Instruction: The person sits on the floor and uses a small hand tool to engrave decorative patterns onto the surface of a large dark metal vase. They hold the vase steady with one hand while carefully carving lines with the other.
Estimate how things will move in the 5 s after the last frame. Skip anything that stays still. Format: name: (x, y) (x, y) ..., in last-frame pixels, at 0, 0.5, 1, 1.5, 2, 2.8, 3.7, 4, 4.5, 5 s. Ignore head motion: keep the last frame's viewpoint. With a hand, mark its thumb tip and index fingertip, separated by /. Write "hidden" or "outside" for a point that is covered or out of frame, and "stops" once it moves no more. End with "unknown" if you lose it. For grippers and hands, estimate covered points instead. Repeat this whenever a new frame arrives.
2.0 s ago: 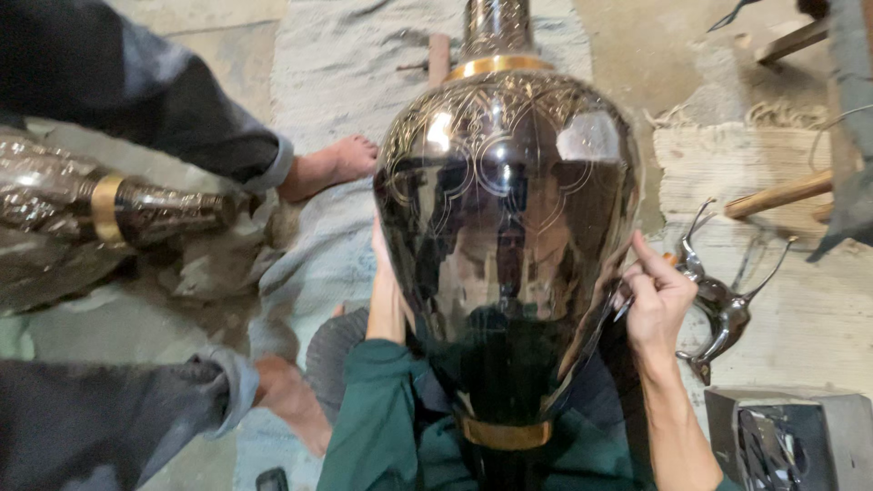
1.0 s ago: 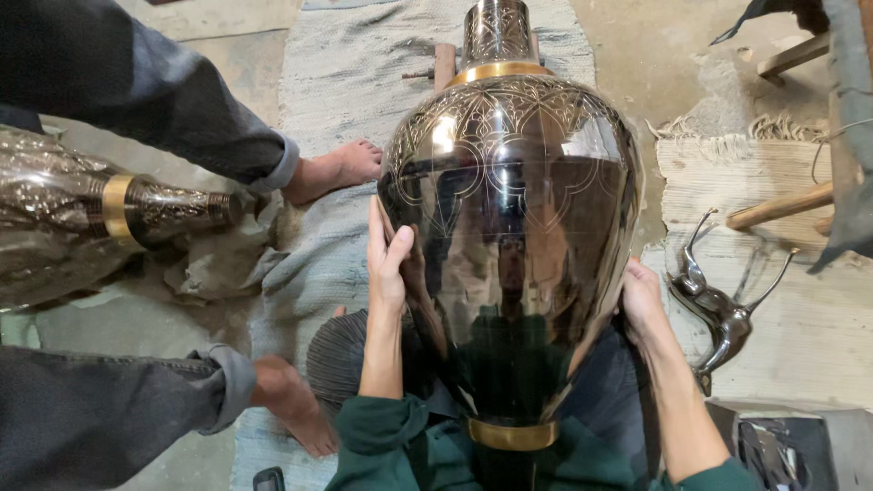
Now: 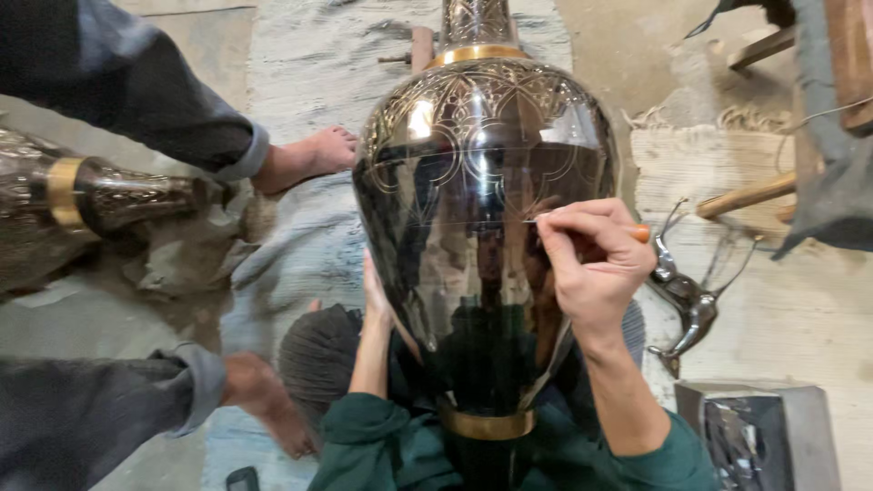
orange-handled engraving tool: (595, 228) (596, 229) (594, 233) (594, 238) (597, 244) (596, 256) (595, 271) (595, 272) (592, 281) (644, 277)
left hand: (363, 252)/(391, 233) (365, 254)/(392, 236) (364, 253)/(392, 235) (365, 253)/(393, 235) (368, 249)/(400, 236) (368, 248)/(398, 233) (369, 246)/(401, 231) (370, 245)/(402, 232) (370, 245)/(402, 230) (365, 224)/(392, 206)
right hand: (541, 220)/(549, 219) (547, 223)/(554, 226) (541, 230)/(550, 233) (545, 231)/(554, 237) (546, 238)/(555, 242) (546, 249)/(555, 254) (546, 264)/(555, 270) (547, 263)/(556, 270) (543, 273)/(552, 278) (630, 279)/(626, 253)

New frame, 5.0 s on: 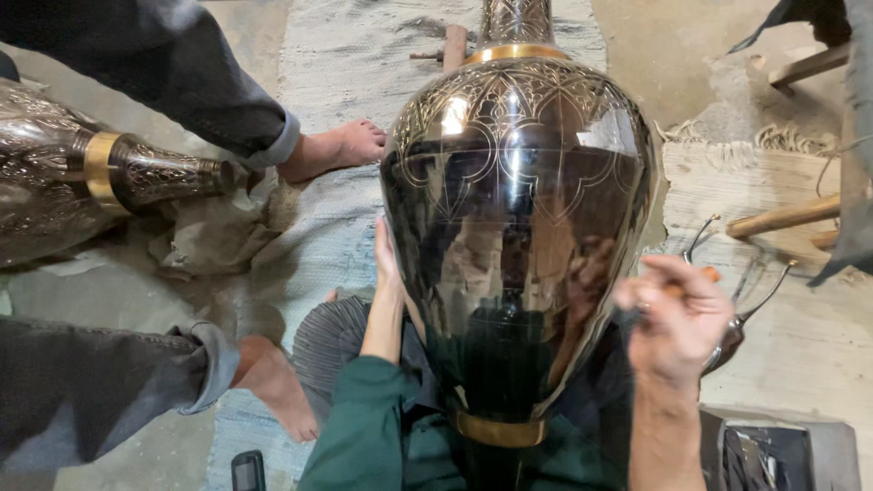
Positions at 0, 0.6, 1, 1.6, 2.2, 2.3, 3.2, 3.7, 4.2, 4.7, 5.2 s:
orange-handled engraving tool: (668, 288) hidden hidden (627, 229) (627, 230) (628, 229) (624, 243) (620, 256) (617, 266) (614, 277) (613, 287)
left hand: (379, 217)/(408, 201) (384, 210)/(417, 196) (404, 232)/(381, 198) (384, 248)/(412, 240) (382, 244)/(410, 232) stops
right hand: (652, 288)/(650, 261) (633, 279)/(625, 251) (627, 271)/(622, 246) (574, 220)/(588, 217) (575, 222)/(589, 231) (577, 220)/(590, 229) (570, 236)/(583, 245) (567, 250)/(579, 257) (565, 262)/(579, 269) (564, 271)/(577, 281) (563, 282)/(574, 290)

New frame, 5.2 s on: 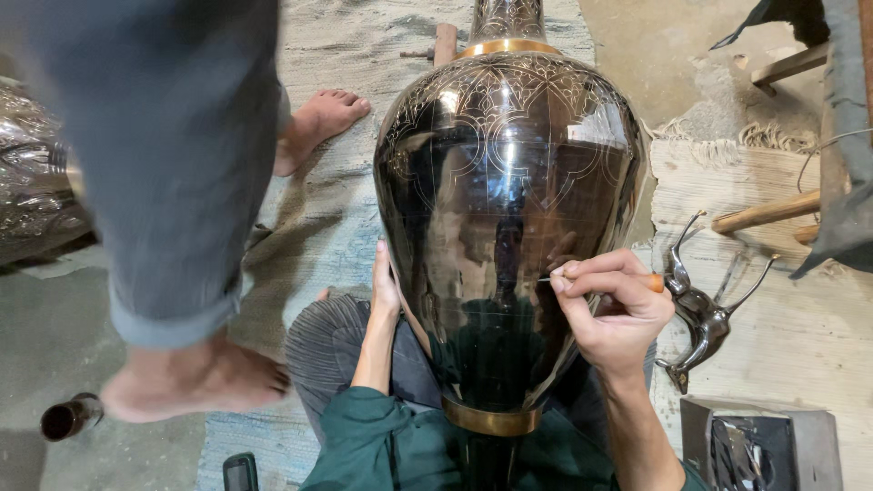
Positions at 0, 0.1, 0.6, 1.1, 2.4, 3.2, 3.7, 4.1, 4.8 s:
orange-handled engraving tool: (604, 281) (604, 282) (629, 259) (642, 251) (609, 218) (603, 225) (600, 238) (597, 249) (596, 264)
left hand: (377, 245)/(402, 233) (379, 245)/(401, 232) (380, 209)/(410, 195) (372, 216)/(404, 202) (381, 255)/(409, 245) (382, 253)/(406, 238) stops
right hand: (557, 277)/(568, 284) (558, 278)/(569, 285) (597, 266)/(609, 256) (632, 254)/(646, 249) (556, 212)/(570, 210) (551, 220)/(561, 228) (550, 232)/(561, 240) (546, 242)/(557, 248) (545, 255)/(558, 266)

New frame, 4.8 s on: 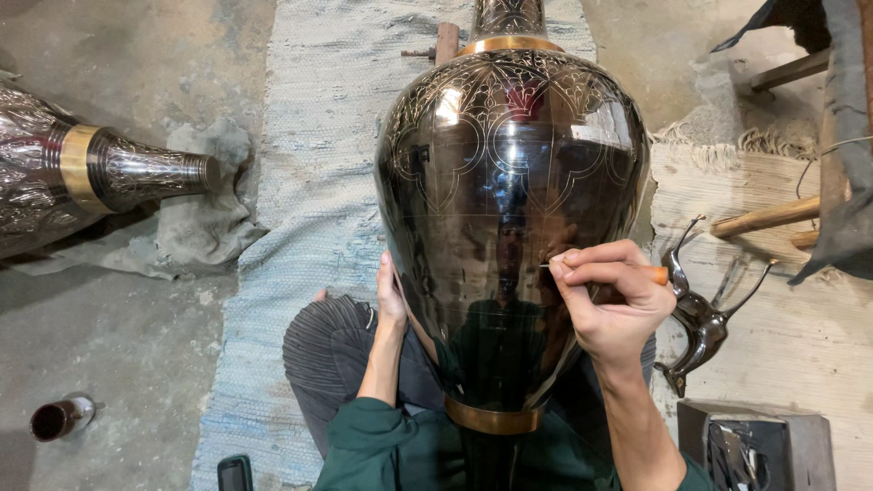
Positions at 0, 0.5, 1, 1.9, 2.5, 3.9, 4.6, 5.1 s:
orange-handled engraving tool: (607, 270) (605, 282) (605, 284) (657, 266) hidden (630, 236) (625, 249) (623, 261)
left hand: (383, 254)/(409, 239) (383, 254)/(411, 239) (382, 254)/(410, 240) (383, 210)/(410, 191) (405, 226)/(374, 184) (372, 241)/(404, 231) stops
right hand: (555, 261)/(568, 273) (554, 271)/(567, 283) (554, 273)/(565, 285) (625, 252)/(641, 216) (621, 269)/(615, 263) (576, 224)/(591, 225) (574, 237)/(587, 238) (572, 249)/(584, 253)

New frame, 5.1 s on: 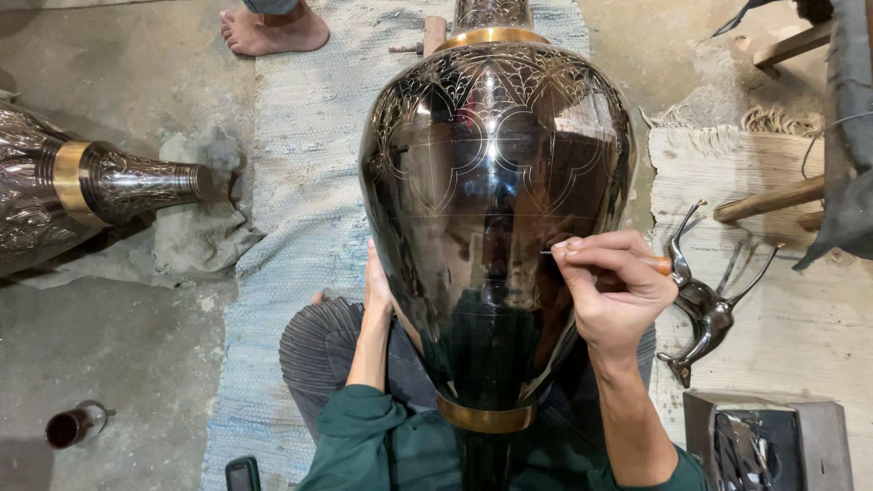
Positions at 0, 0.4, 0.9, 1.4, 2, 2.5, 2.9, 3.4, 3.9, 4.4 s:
large dark partly engraved metal vase: (494, 218) (494, 219) (496, 218) (496, 219) (496, 221) (501, 230) (504, 225) (494, 222) (496, 222) (473, 220)
orange-handled engraving tool: (610, 261) (608, 267) (606, 275) (604, 283) (668, 266) (636, 277) (642, 273) (650, 268) (662, 261) (691, 291)
left hand: (367, 239)/(402, 234) (367, 239)/(401, 231) (368, 239)/(401, 231) (369, 239)/(400, 230) (374, 213)/(397, 195) (362, 229)/(393, 208) (380, 236)/(365, 205) (368, 250)/(397, 235) (370, 247)/(403, 235) (362, 249)/(390, 235)
right hand: (558, 249)/(569, 253) (556, 257)/(569, 261) (557, 267)/(568, 271) (555, 273)/(566, 279) (643, 250)/(649, 223) (628, 248)/(618, 239) (617, 256)/(605, 257) (615, 266)/(605, 257) (626, 261)/(650, 224) (662, 284)/(687, 263)

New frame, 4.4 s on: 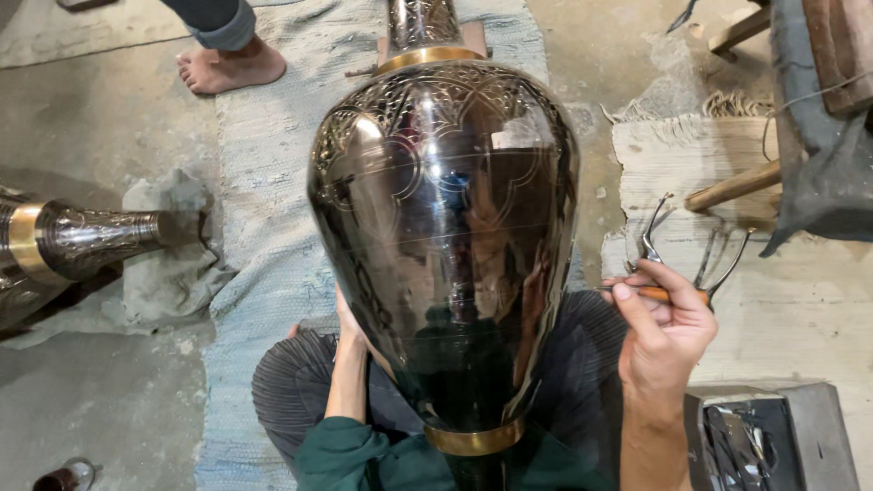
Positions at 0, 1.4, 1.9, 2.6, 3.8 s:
large dark partly engraved metal vase: (447, 235) (460, 232) (456, 225) stops
orange-handled engraving tool: (651, 292) (559, 237) (557, 239) (556, 253) (557, 274)
right hand: (622, 287)/(643, 264) (509, 232)/(517, 237) (506, 237)/(516, 243) (507, 253)/(514, 257) (511, 273)/(518, 280)

